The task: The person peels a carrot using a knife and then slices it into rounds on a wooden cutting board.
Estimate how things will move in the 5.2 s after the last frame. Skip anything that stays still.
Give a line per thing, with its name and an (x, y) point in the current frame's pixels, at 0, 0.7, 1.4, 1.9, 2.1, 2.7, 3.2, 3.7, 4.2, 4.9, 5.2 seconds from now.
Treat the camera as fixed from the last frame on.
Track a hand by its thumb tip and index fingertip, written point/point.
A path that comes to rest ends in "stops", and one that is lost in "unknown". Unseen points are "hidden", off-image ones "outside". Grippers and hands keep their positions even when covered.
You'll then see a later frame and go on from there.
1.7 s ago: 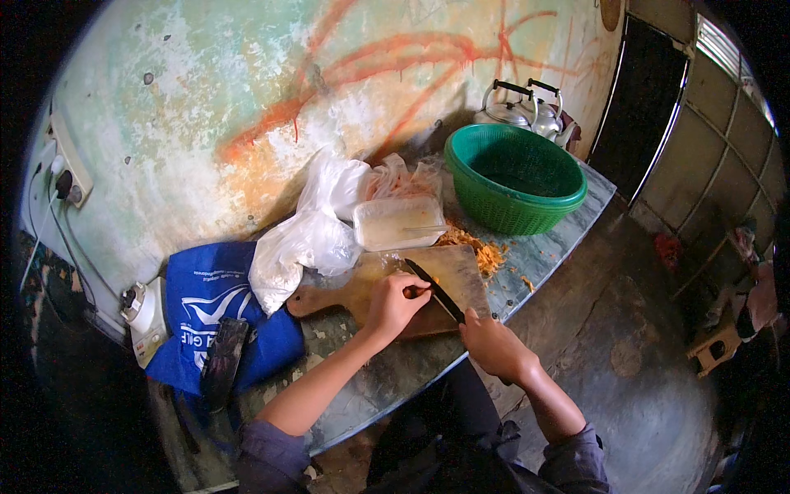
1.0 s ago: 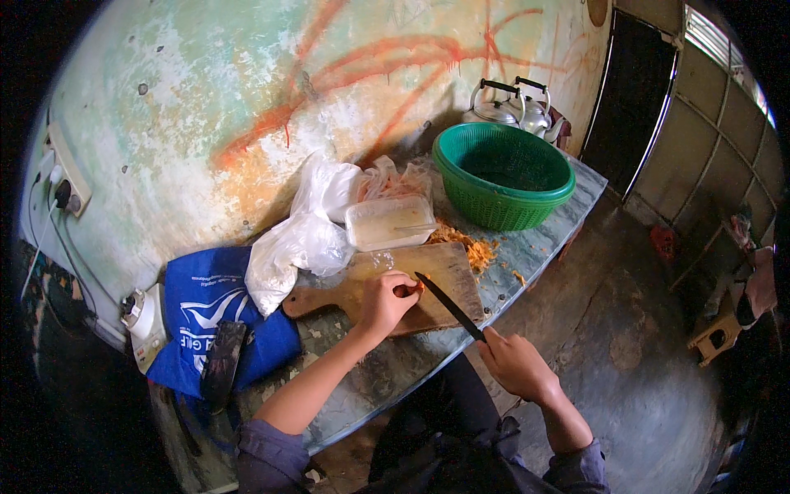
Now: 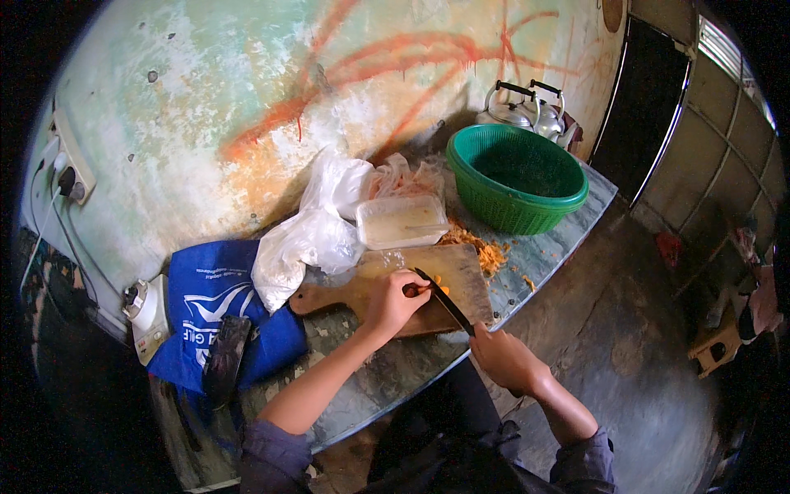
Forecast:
black kitchen knife: (456, 312) (469, 322) (464, 320) (456, 315) (472, 330) (470, 322) (464, 321) (457, 314) (472, 320) (462, 322) (454, 313)
right hand: (473, 346)/(484, 341) (488, 355)/(498, 354) (483, 356)/(493, 353) (476, 348)/(483, 340) (496, 365)/(506, 359) (492, 356)/(499, 354) (489, 358)/(498, 352) (478, 350)/(487, 342) (495, 356)/(501, 356) (483, 359)/(492, 355) (475, 349)/(487, 346)

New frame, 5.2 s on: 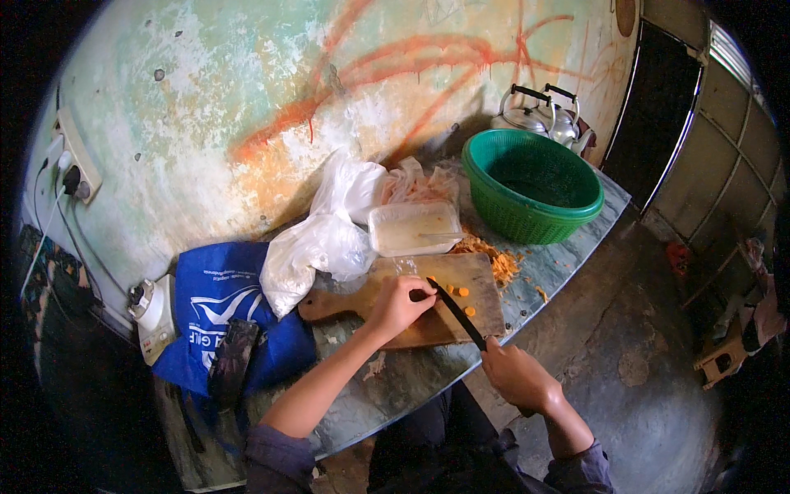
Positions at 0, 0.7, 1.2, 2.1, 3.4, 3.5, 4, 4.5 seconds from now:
black kitchen knife: (465, 322) (470, 331) (486, 335) (459, 318) (479, 332) (480, 332) (475, 329) (473, 321)
right hand: (485, 360)/(497, 356) (487, 366)/(496, 360) (505, 368)/(514, 368) (475, 353)/(487, 348) (500, 367)/(508, 367) (500, 367)/(508, 367) (497, 366)/(508, 363) (494, 353)/(504, 348)

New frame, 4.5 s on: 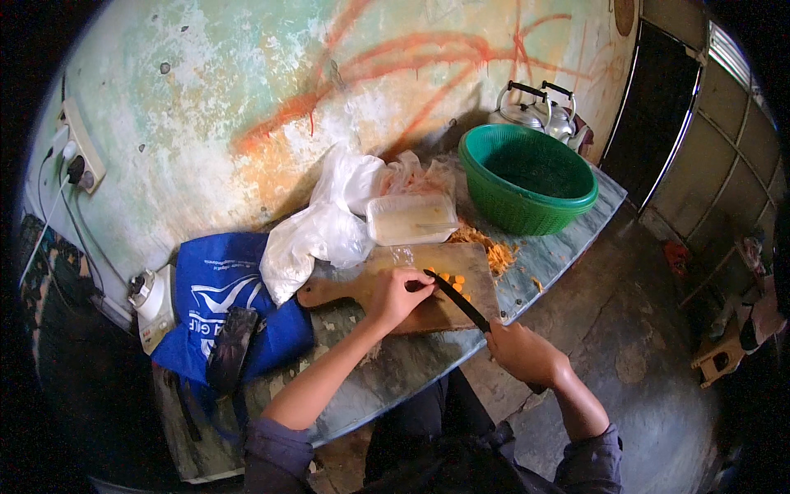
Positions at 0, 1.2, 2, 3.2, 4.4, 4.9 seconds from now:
black kitchen knife: (469, 310) (486, 317) (490, 316) (470, 315) stops
peeled carrot: (420, 287) (425, 289) (433, 290) (415, 285) (414, 296) (412, 302)
left hand: (432, 286)/(430, 282) (435, 283)/(446, 272) (425, 285)/(445, 265) (427, 280)/(423, 274) stops
right hand: (490, 342)/(499, 337) (502, 346)/(514, 343) (513, 346)/(526, 342) (491, 349)/(500, 345) (485, 344)/(495, 337) (491, 343)/(499, 338)

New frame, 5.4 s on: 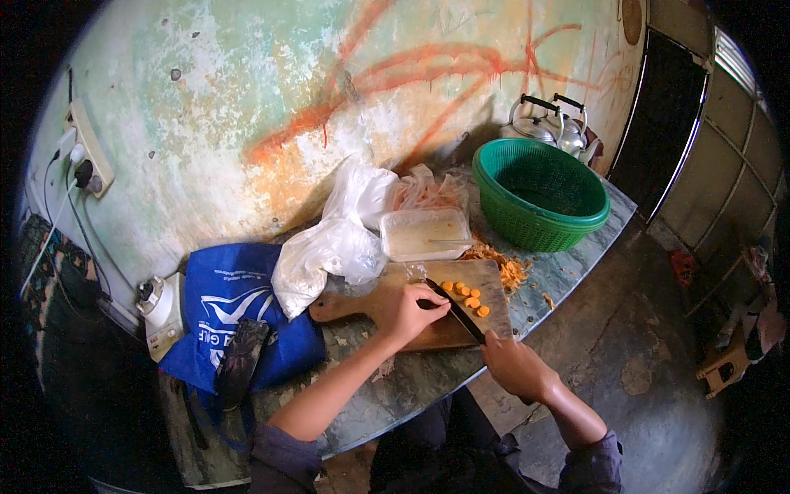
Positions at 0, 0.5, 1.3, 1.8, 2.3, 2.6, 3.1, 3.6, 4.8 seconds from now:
black kitchen knife: (465, 320) (490, 328) (471, 327) (463, 319) (483, 336) (491, 329) (479, 332) (474, 329) (478, 334)
right hand: (486, 354)/(495, 350) (511, 366)/(518, 358) (491, 361)/(502, 358) (488, 352)/(492, 350) (501, 362)/(506, 361) (510, 362)/(516, 361) (499, 365)/(508, 364) (494, 362)/(502, 359) (498, 370)/(508, 369)

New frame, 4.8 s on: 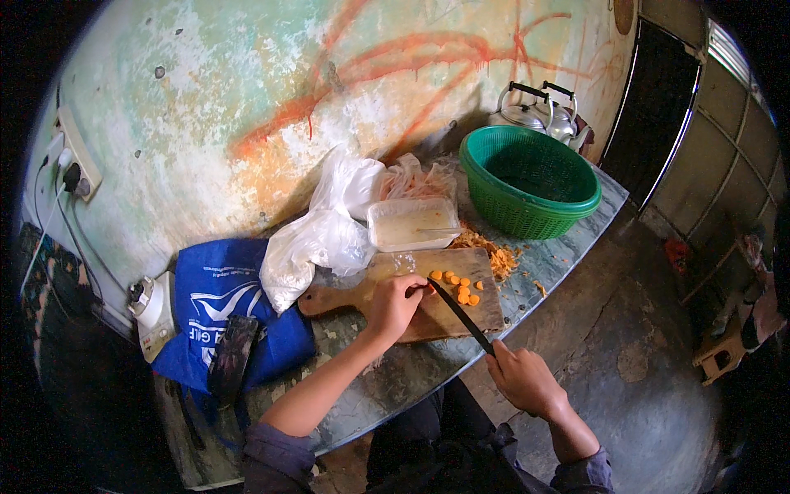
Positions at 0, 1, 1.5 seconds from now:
peeled carrot: (416, 291) (434, 292) (428, 294)
right hand: (491, 359)/(501, 359) (502, 350)/(504, 336) (498, 353)/(504, 353)

